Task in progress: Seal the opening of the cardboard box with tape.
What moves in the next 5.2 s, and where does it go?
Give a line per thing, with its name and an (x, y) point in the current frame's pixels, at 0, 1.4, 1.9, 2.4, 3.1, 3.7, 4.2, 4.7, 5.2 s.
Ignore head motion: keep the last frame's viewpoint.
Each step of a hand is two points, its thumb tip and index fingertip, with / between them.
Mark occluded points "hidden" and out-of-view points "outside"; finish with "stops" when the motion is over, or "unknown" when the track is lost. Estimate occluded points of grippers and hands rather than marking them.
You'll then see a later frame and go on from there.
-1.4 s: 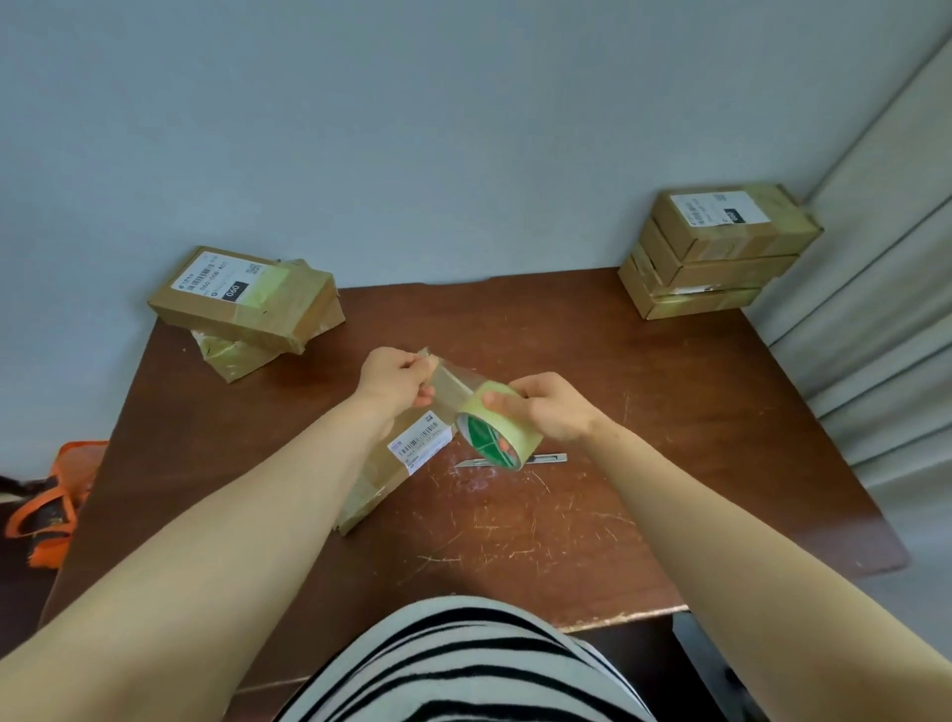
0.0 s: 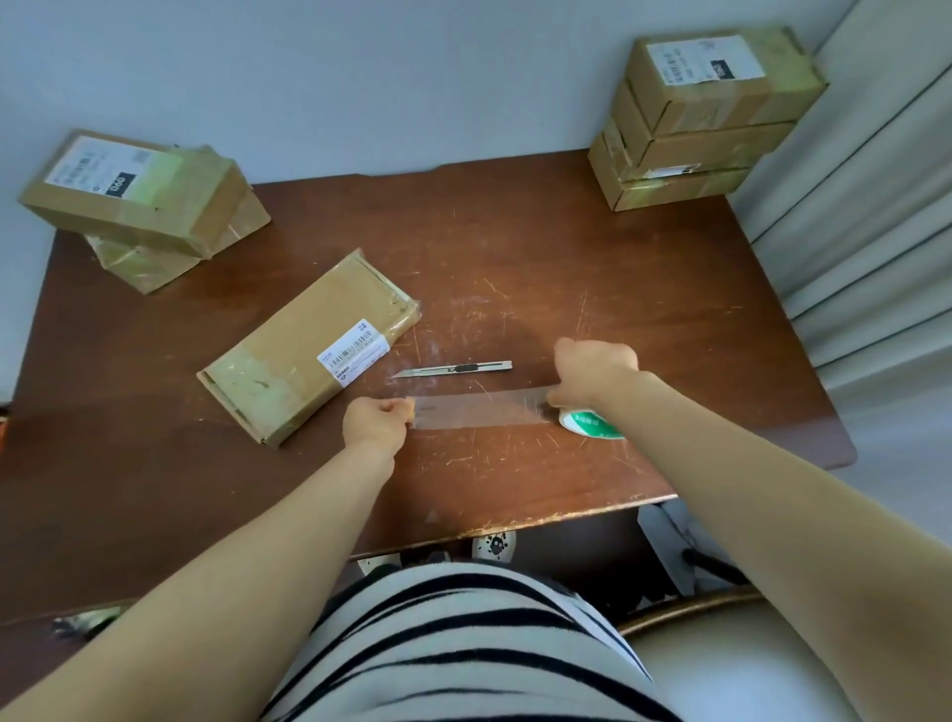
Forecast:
roll of clear packing tape: (595, 417) (567, 399) stops
silver utility knife: (454, 369) (430, 356) (477, 394) (477, 423) (470, 440) (479, 327) (466, 339) stops
left hand: (408, 399)/(416, 422) (405, 406)/(402, 409) (411, 403)/(404, 395) (418, 389)/(418, 395) (406, 377)/(406, 384) (346, 335)/(340, 342) (278, 323)/(269, 336) (223, 336)/(225, 335) (201, 368)/(200, 367)
right hand: (556, 389)/(568, 371) (461, 357)/(447, 335) (491, 409)/(487, 431) (491, 438)/(493, 451) (492, 461)/(485, 461) (487, 360)/(498, 334) (326, 320)/(289, 354) (279, 320)/(290, 327) (262, 360)/(268, 365)

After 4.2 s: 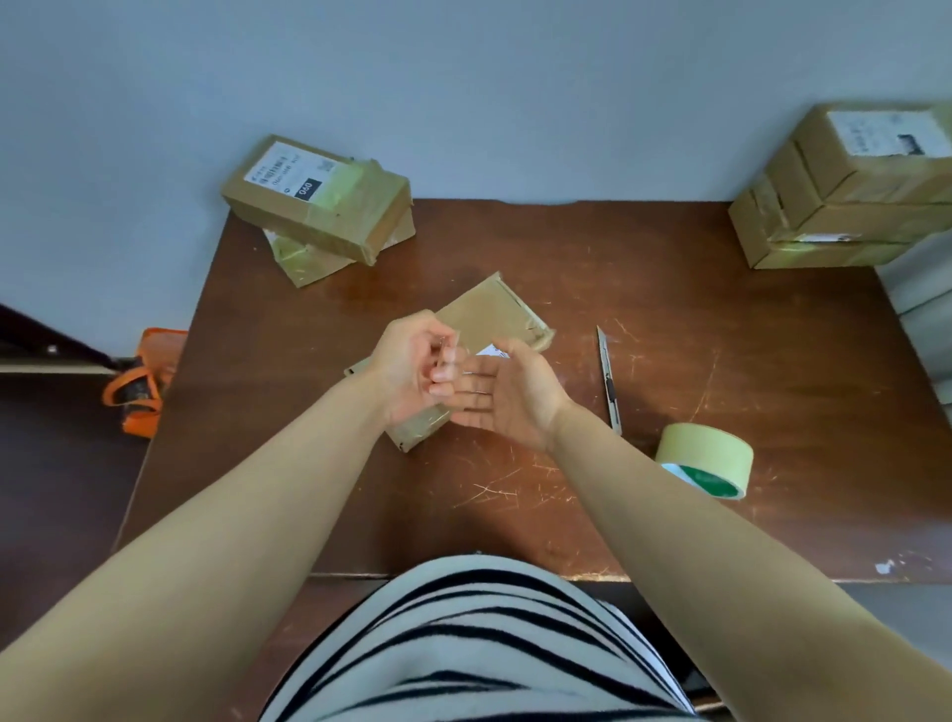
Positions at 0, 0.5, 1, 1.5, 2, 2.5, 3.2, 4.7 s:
left hand: (452, 338)/(449, 351) (391, 342)/(389, 341) (360, 367)/(359, 366) (360, 357)/(359, 349) (363, 371)/(368, 370) (361, 363)/(353, 343) (425, 436)/(404, 358) (431, 437)/(369, 347)
right hand: (488, 341)/(449, 367) (446, 335)/(457, 343) (416, 368)/(424, 374) (414, 376)/(422, 377) (407, 403)/(412, 408) (410, 409)/(408, 412) (448, 385)/(452, 361) (457, 439)/(444, 355)

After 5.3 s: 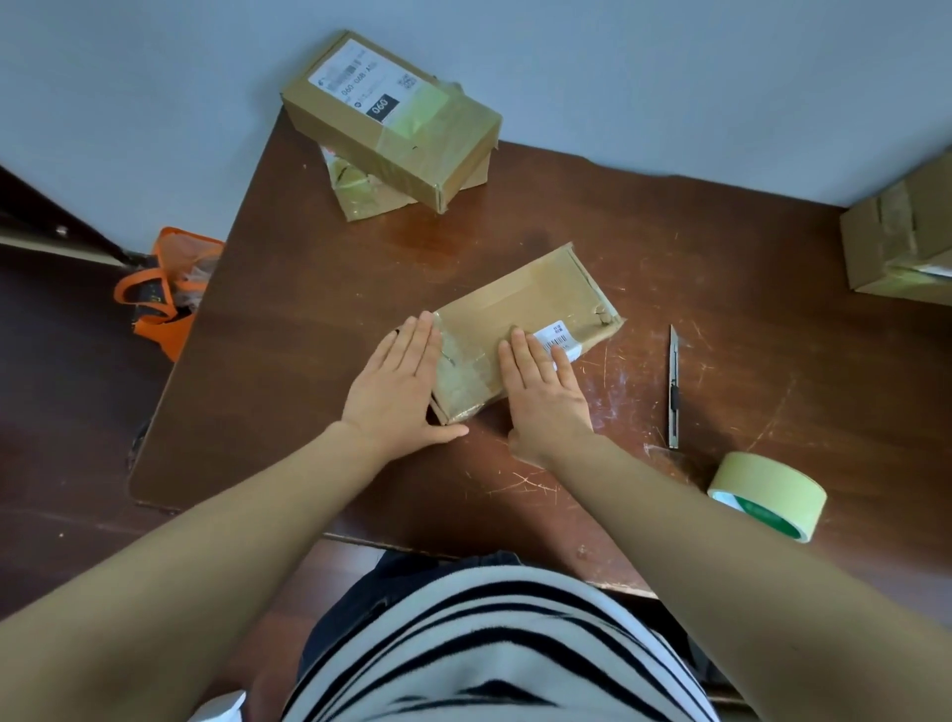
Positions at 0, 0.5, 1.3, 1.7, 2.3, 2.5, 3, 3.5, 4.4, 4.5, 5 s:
roll of clear packing tape: (768, 496) (768, 496) (768, 496) (776, 510) (797, 517) (779, 520) (801, 483) (641, 458) (519, 460) (515, 458) (505, 456)
left hand: (472, 420)/(436, 317) (465, 447)/(453, 370) (517, 432)/(515, 350) (622, 394)/(635, 339) (626, 387)/(634, 344) (622, 388)/(632, 345) (680, 431)/(631, 453) (537, 311)/(536, 311) (403, 286)/(404, 299) (397, 286)/(399, 299) (406, 295)/(408, 312)
right hand: (509, 422)/(508, 333) (500, 417)/(507, 334) (573, 380)/(546, 333) (697, 467)/(738, 455) (749, 506)/(757, 505) (733, 490)/(733, 486) (704, 432)/(714, 441) (589, 393)/(593, 400) (490, 387)/(486, 387) (488, 394)/(480, 400) (486, 410)/(512, 431)

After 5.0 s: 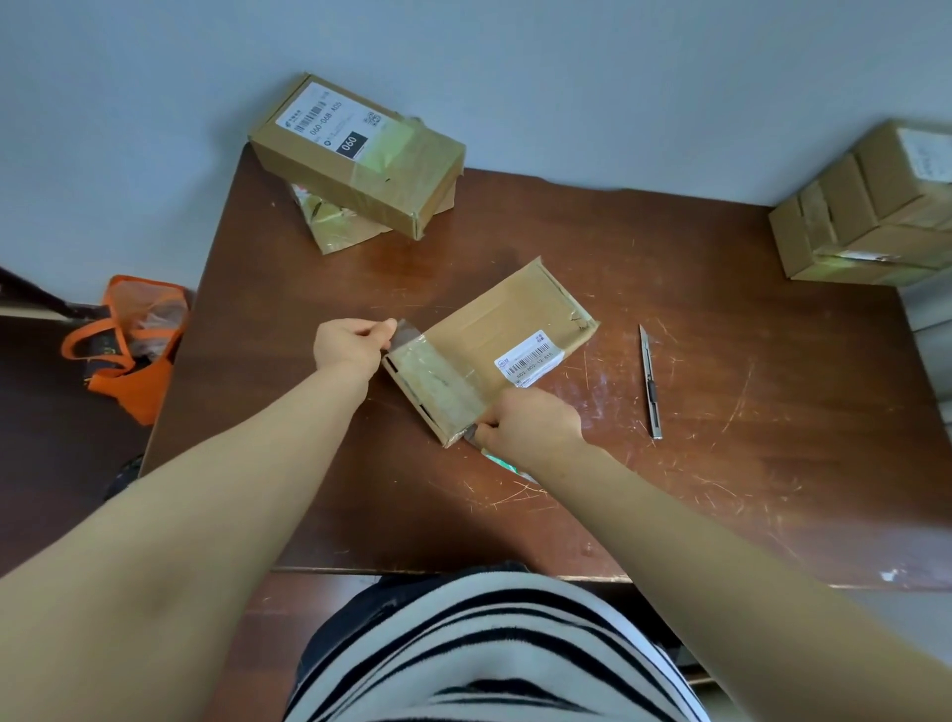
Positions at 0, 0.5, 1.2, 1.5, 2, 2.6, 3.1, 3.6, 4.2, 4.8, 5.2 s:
roll of clear packing tape: (509, 460) (508, 454) (530, 478) (528, 474) (520, 467) (533, 468) (532, 462) (526, 464) (524, 465) (540, 425) (491, 364)
flat cardboard box with small barcode label: (489, 350) (489, 350) (544, 366) (534, 359) (516, 361) (516, 361) (516, 361) (516, 361) (516, 361) (530, 330) (520, 306)
left hand: (389, 318)/(392, 334) (380, 318)/(365, 302) (456, 331)/(448, 332) (416, 322)/(404, 292) (435, 340)/(423, 357) (490, 404)/(463, 365) (479, 456)/(455, 380) (479, 435)/(451, 383) (475, 442)/(447, 355) (478, 418)/(483, 358) (456, 373)/(439, 330)
right hand: (481, 420)/(509, 436) (475, 425)/(497, 436) (503, 436)/(514, 451) (499, 430)/(511, 438) (513, 430)/(517, 443) (509, 429)/(498, 407) (501, 411)/(497, 396) (499, 412)/(493, 392) (496, 412)/(490, 392) (489, 357)/(497, 351) (462, 307)/(453, 285)

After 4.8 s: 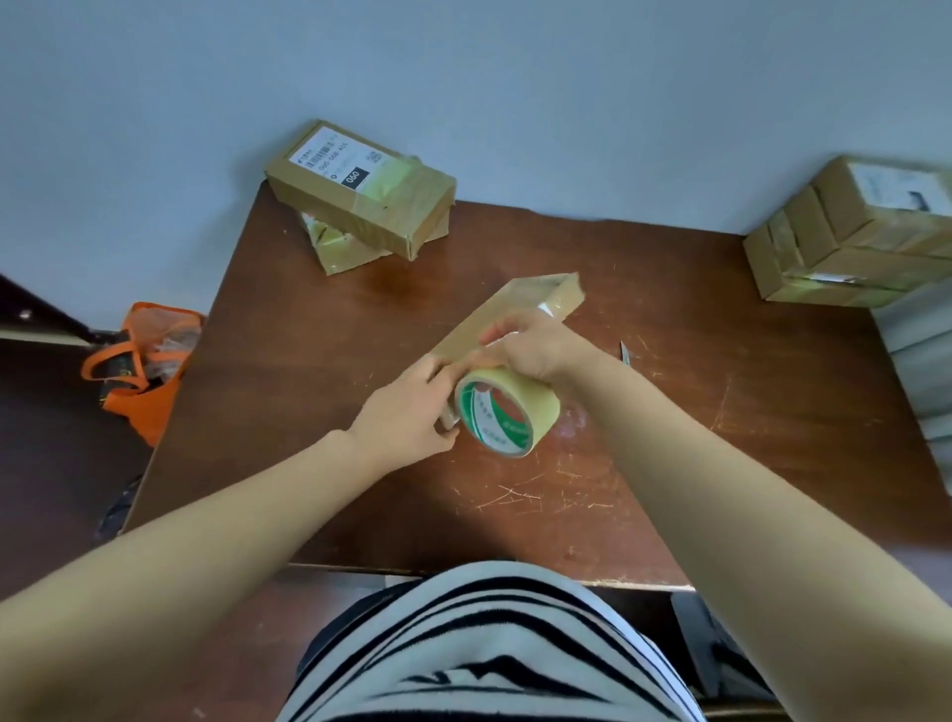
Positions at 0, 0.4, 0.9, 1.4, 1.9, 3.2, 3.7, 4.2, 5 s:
roll of clear packing tape: (507, 409) (458, 346) (463, 378) (437, 370) (501, 494) (498, 475) (499, 453) (451, 357) (399, 341)
flat cardboard box with small barcode label: (498, 325) (488, 302) (494, 362) (487, 360) (492, 359) (500, 357) (500, 357) (495, 312) (475, 340)
left hand: (462, 418)/(467, 363) (441, 375)/(427, 337) (423, 361)/(407, 346) (461, 452)/(386, 343) (461, 447)/(391, 337) (482, 399)/(452, 373) (450, 475)/(443, 400) (431, 388)/(418, 343) (464, 434)/(356, 350)
right hand: (468, 357)/(476, 352) (441, 307)/(434, 289) (461, 353)/(452, 329) (425, 339)/(418, 326) (473, 446)/(460, 437) (486, 426)/(483, 419) (489, 423)/(483, 396) (432, 316)/(433, 279) (387, 329)/(388, 307)

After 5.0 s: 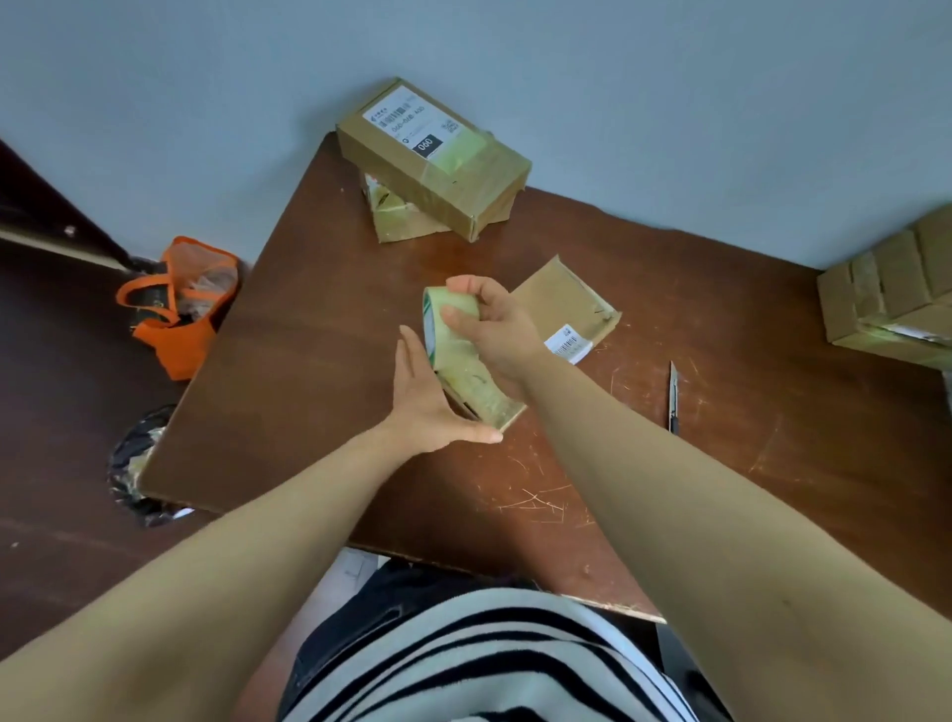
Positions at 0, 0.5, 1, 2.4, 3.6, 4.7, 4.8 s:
roll of clear packing tape: (451, 329) (451, 325) (527, 434) (546, 484) (525, 474) (530, 470) (531, 469)
silver utility knife: (672, 399) (672, 399) (672, 399) (672, 399) (672, 399) (552, 391) (545, 394)
left hand: (501, 435)/(402, 329) (511, 433)/(406, 332) (498, 424)/(426, 318) (539, 396)/(492, 325) (516, 439)/(528, 432) (508, 429)/(520, 427) (506, 432)/(520, 428)
right hand: (441, 315)/(445, 292) (443, 314)/(447, 278) (509, 391)/(495, 378) (532, 435)/(525, 447) (625, 405)/(623, 394) (566, 372)/(564, 380) (562, 371)/(560, 383)

